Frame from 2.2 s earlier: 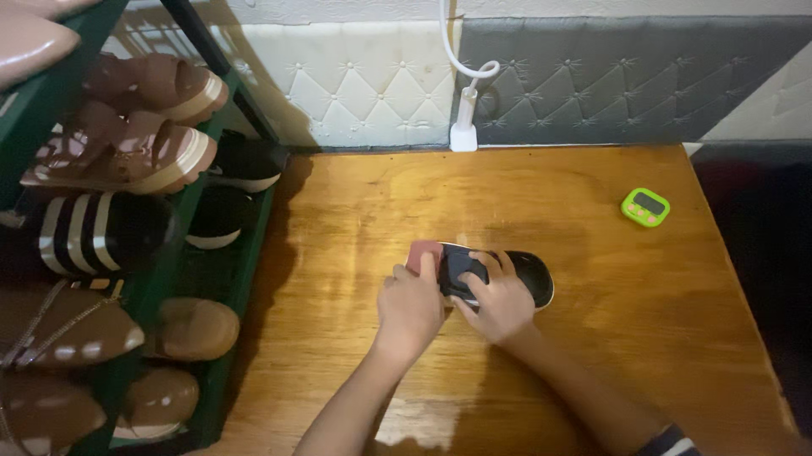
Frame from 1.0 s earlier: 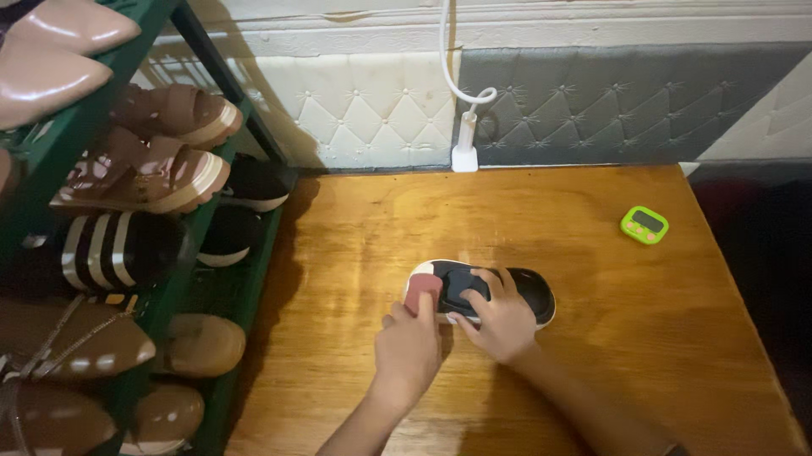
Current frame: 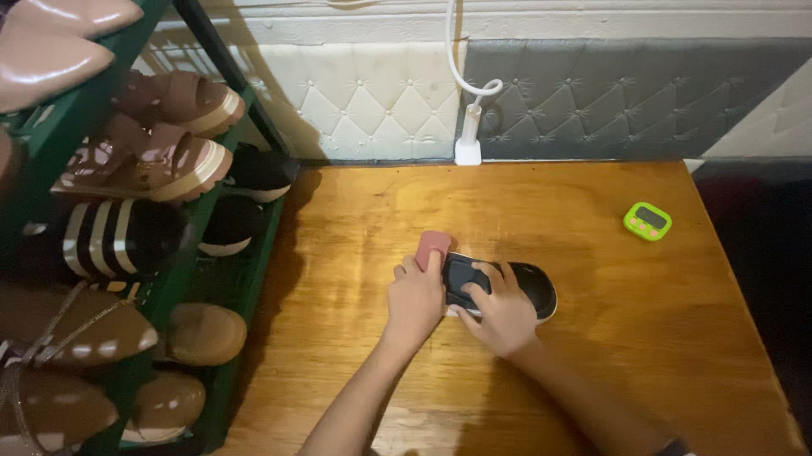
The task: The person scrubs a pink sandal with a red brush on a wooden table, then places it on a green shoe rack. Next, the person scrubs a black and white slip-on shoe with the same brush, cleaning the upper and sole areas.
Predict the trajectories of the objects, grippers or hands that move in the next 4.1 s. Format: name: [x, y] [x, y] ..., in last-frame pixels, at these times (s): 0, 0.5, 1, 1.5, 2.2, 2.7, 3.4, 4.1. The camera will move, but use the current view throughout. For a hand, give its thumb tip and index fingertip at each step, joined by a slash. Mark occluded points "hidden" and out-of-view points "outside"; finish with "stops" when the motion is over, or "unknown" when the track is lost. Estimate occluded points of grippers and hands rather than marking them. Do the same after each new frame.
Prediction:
red scrub brush: [431, 252] [429, 259] [427, 272] [421, 288] [415, 276] [416, 288] [416, 255] [403, 252]
left hand: [446, 291]/[433, 256] [444, 292]/[427, 263] [443, 305]/[430, 275] [442, 319]/[424, 292] [432, 301]/[409, 274] [432, 309]/[408, 282] [416, 270]/[406, 247] [407, 248]/[419, 240]

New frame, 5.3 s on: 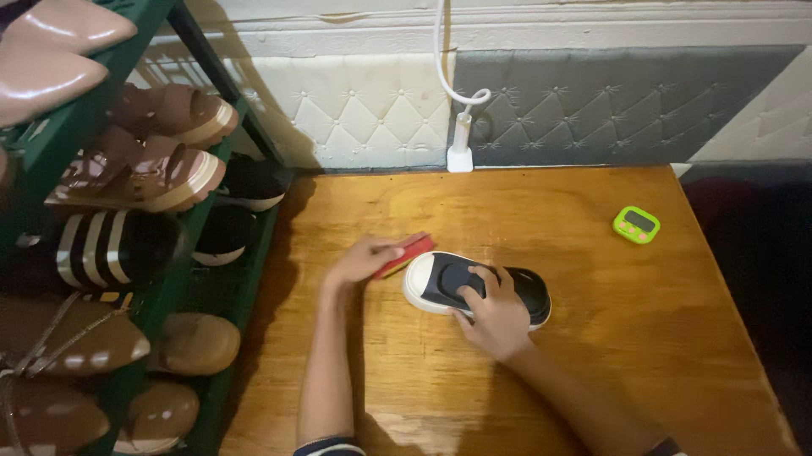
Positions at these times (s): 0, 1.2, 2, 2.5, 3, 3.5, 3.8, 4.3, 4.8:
red scrub brush: [405, 255] [399, 264] [398, 281] [403, 289] [418, 301] [432, 317] [405, 287] [433, 311] [436, 311]
left hand: [404, 251]/[417, 243] [402, 268]/[389, 247] [411, 289]/[373, 261] [425, 300]/[374, 266] [446, 319]/[408, 282] [456, 331]/[423, 293] [434, 302]/[401, 269] [457, 325]/[423, 287] [459, 331]/[425, 292]

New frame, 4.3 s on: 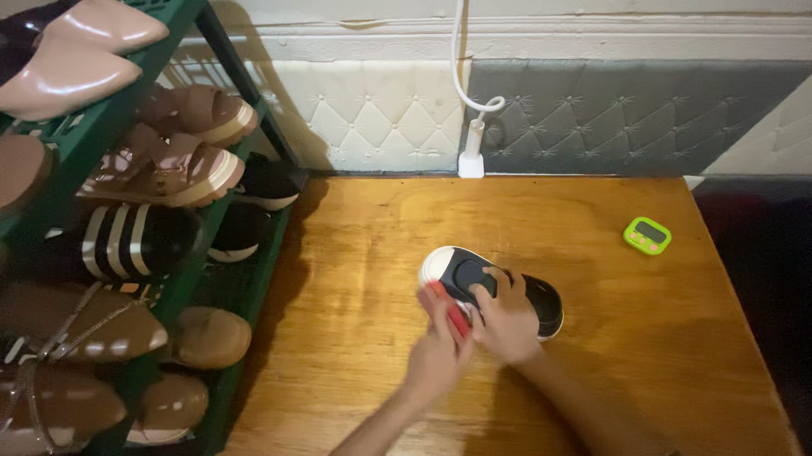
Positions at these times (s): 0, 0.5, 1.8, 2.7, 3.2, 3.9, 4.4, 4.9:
red scrub brush: [445, 312] [448, 312] [442, 294] [416, 271] [428, 288] [410, 265] [429, 292] [442, 300]
left hand: [469, 327]/[435, 288] [470, 333]/[438, 293] [466, 316]/[437, 280] [444, 289]/[417, 262] [452, 303]/[425, 273] [436, 280]/[412, 255] [452, 306]/[427, 276] [466, 318]/[442, 285]

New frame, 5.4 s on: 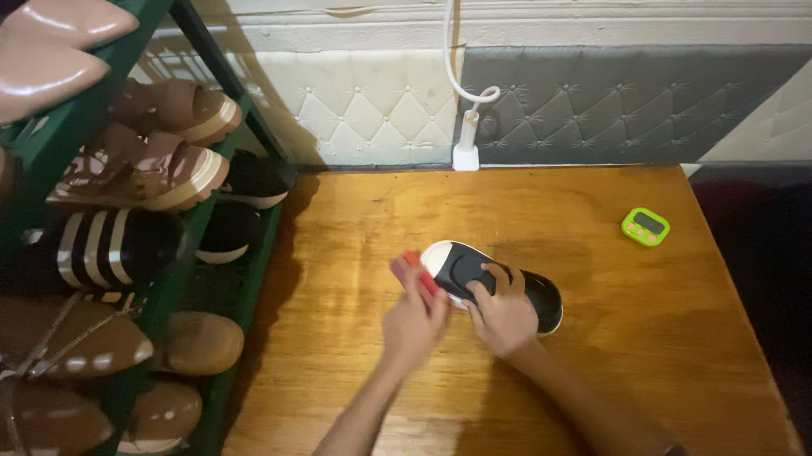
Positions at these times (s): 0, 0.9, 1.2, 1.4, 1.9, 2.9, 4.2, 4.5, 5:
red scrub brush: [416, 279] [406, 268] [430, 292] [405, 267] [413, 271] [430, 282] [425, 273] [423, 272] [414, 270]
left hand: [444, 295]/[419, 266] [435, 285]/[411, 258] [458, 310]/[431, 278] [432, 281]/[410, 256] [437, 285]/[416, 260] [455, 303]/[440, 276] [447, 294]/[434, 269] [447, 296]/[438, 273] [433, 294]/[396, 256]
right hand: [467, 303]/[470, 284] [466, 304]/[469, 285] [466, 303]/[469, 283] [467, 303]/[471, 284] [469, 302]/[472, 283] [466, 301]/[469, 283] [468, 302]/[469, 281] [467, 302]/[470, 281] [487, 291]/[504, 274]

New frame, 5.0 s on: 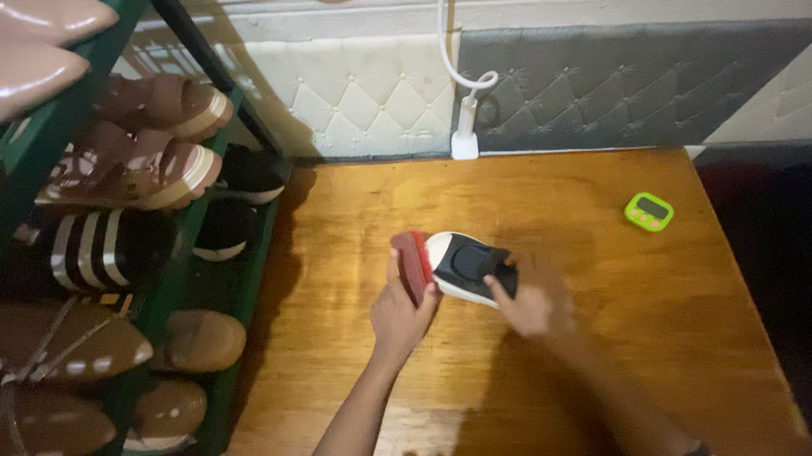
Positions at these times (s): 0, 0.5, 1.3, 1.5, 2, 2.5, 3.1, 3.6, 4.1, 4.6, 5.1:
red scrub brush: [414, 263] [502, 307] [474, 269] [473, 274] [481, 262] [474, 264] [477, 263] [493, 258] [480, 265] [472, 274] [476, 279]
black and white slip-on shoe: [488, 272] [481, 265] [479, 279] [480, 275] [482, 273] [482, 274] [479, 282] [478, 283] [482, 281] [484, 279] [477, 284]
left hand: [434, 287]/[395, 249] [491, 334]/[492, 290] [487, 297]/[472, 258] [485, 303]/[474, 263] [489, 282]/[485, 244] [479, 280]/[477, 244] [494, 282]/[488, 245] [507, 281]/[502, 240] [491, 289]/[488, 243] [487, 302]/[478, 258] [490, 306]/[482, 261]
right hand: [489, 282]/[505, 264] [538, 231]/[487, 251] [555, 232]/[489, 246] [551, 235]/[484, 247] [535, 264]/[478, 265] [540, 273]/[488, 268] [520, 298]/[470, 283] [519, 303]/[475, 292] [542, 275]/[474, 287] [545, 269]/[477, 280] [525, 303]/[484, 307]

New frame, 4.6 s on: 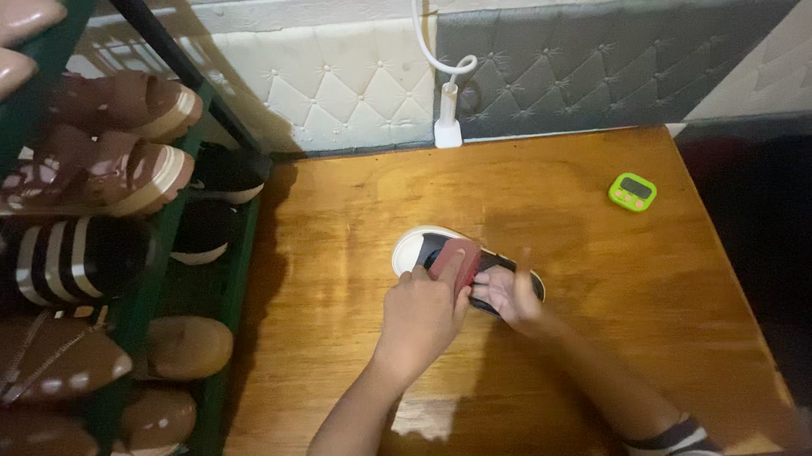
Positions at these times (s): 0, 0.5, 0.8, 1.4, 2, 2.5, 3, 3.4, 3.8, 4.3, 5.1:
red scrub brush: [453, 266] [457, 271] [454, 274] [469, 261] [459, 266] [469, 267] [473, 264] [461, 284] [456, 284] [460, 269] [471, 304]
left hand: [469, 293]/[458, 249] [472, 297]/[462, 252] [465, 303]/[461, 251] [482, 289]/[476, 240] [473, 286]/[468, 241] [480, 300]/[473, 250] [479, 305]/[478, 257] [476, 317]/[467, 267] [474, 323]/[460, 272] [474, 301]/[454, 257] [481, 333]/[467, 291]
right hand: [528, 257]/[461, 271] [511, 291]/[470, 297] [508, 286]/[471, 298] [502, 295]/[466, 293] [525, 272]/[466, 290] [545, 246]/[475, 253] [521, 261]/[472, 270] [530, 255]/[460, 268] [528, 247]/[461, 261] [519, 255]/[468, 254] [520, 249]/[460, 256]

